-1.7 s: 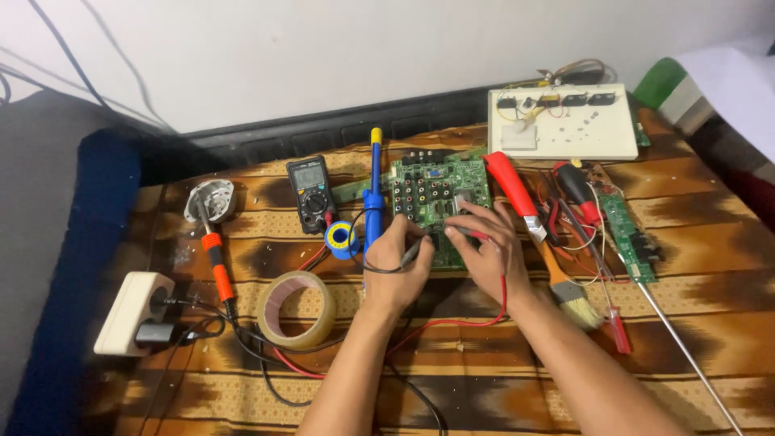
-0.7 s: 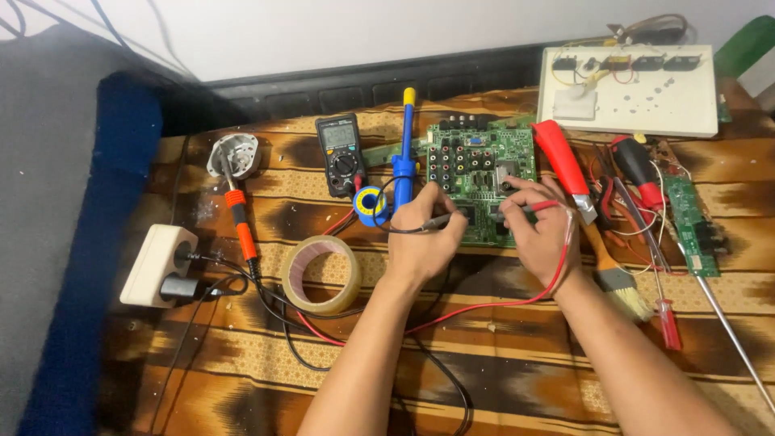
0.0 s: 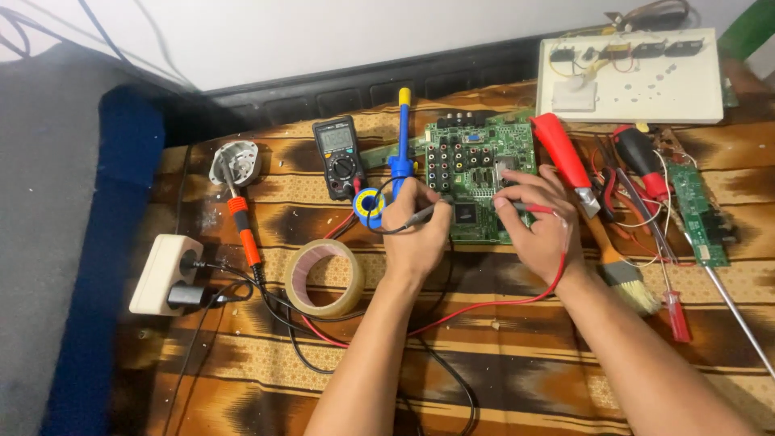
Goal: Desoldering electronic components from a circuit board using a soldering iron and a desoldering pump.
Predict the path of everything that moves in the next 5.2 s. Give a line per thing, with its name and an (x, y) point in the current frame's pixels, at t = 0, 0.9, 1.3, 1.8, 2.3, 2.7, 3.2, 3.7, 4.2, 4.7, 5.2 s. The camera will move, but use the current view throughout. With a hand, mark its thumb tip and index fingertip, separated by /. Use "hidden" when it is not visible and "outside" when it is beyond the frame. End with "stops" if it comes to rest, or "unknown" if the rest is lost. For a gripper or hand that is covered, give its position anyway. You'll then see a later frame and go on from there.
multimeter probe with black lead: (421, 216) (423, 215) (425, 217) (425, 217) (427, 217) (427, 217) (426, 217) (414, 209) (436, 215) (434, 214) (438, 220)
left hand: (440, 204)/(436, 202) (441, 208)/(438, 205) (443, 208)/(441, 207) (444, 209)/(440, 208) (445, 209)/(441, 208) (444, 209)/(442, 208) (443, 210)/(441, 208) (432, 196)/(427, 187) (468, 218)/(462, 214) (461, 216)/(458, 215) (466, 223)/(461, 218)
right hand: (498, 198)/(497, 202) (496, 213)/(499, 225) (496, 213)/(497, 224) (492, 215)/(496, 226) (497, 212)/(498, 222) (495, 214)/(497, 222) (492, 214)/(495, 225) (500, 208)/(502, 217) (494, 215)/(497, 225) (497, 214)/(501, 223) (488, 221)/(487, 229)

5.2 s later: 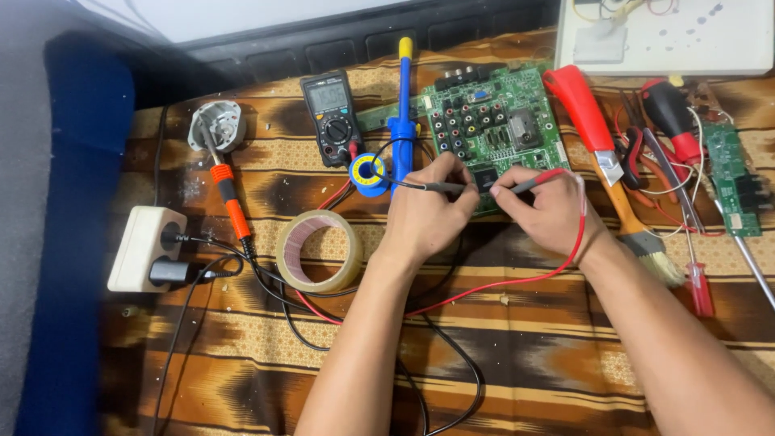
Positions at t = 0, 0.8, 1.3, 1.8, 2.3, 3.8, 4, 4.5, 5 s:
multimeter probe with black lead: (442, 188) (442, 187) (441, 188) (442, 187) (442, 187) (386, 175) (439, 186) (446, 191) (448, 190)
multimeter probe with red lead: (528, 184) (529, 181) (529, 180) (530, 180) (529, 180) (568, 169) (548, 176) (542, 176) (540, 176)
left hand: (474, 191)/(468, 186) (474, 192)/(470, 185) (474, 191)/(468, 186) (473, 192)/(468, 185) (475, 192)/(469, 186) (424, 143)/(418, 142) (469, 193)/(466, 185) (475, 203)/(471, 196) (476, 203)/(471, 196)
right hand: (497, 189)/(496, 197) (497, 189)/(494, 197) (496, 189)/(493, 197) (495, 186)/(494, 194) (494, 191)/(494, 199) (523, 162)/(519, 176) (511, 176)/(510, 191) stops

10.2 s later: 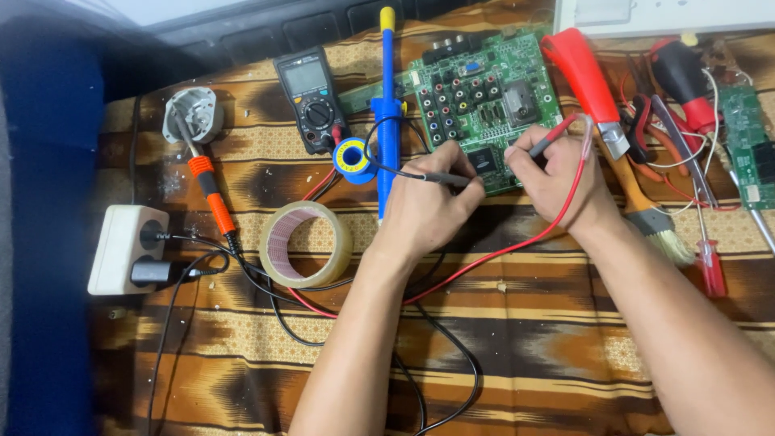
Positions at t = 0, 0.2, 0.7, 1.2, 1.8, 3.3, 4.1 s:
multimeter probe with black lead: (446, 179) (444, 173) (446, 174) (439, 169) (433, 166) (430, 184) (498, 280)
multimeter probe with red lead: (545, 142) (546, 140) (545, 141) (541, 147) (527, 159) (446, 323) (446, 323)
left hand: (480, 185)/(472, 179) (479, 180)/(473, 171) (479, 184)/(472, 179) (473, 175)/(464, 170) (467, 171)/(459, 167) (485, 171)/(463, 212) (227, 150)/(230, 155)
right hand: (510, 149)/(511, 162) (510, 150)/(512, 161) (508, 148)/(508, 160) (505, 154)/(504, 164) (486, 167)/(485, 173) (533, 135)/(516, 131) (464, 226)/(492, 234)

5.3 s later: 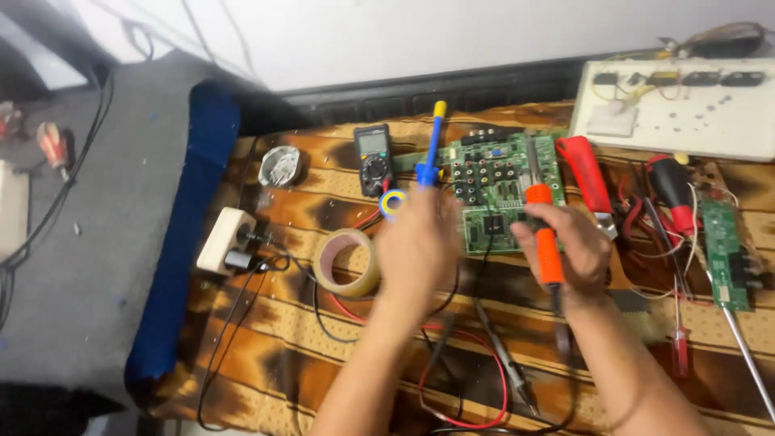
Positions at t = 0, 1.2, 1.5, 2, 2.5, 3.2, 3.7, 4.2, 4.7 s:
orange-handled soldering iron: (544, 224) (466, 274) (514, 311) (595, 201) (615, 213) (601, 216) stops
blue solder wire spool: (394, 205) (351, 195) (377, 192) (450, 269) (469, 279) stops
left hand: (457, 205)/(441, 207) (325, 179)/(361, 180) (349, 172)/(390, 177) (458, 256)/(461, 258) (472, 248)/(462, 253) stops
right hand: (517, 226)/(526, 206) (451, 306)/(446, 260) (496, 340)/(489, 304) (592, 190)/(587, 184) (633, 189)/(643, 198) (612, 192)/(594, 212) (614, 192)/(609, 204) (612, 193)/(597, 211) (613, 192)/(596, 213)

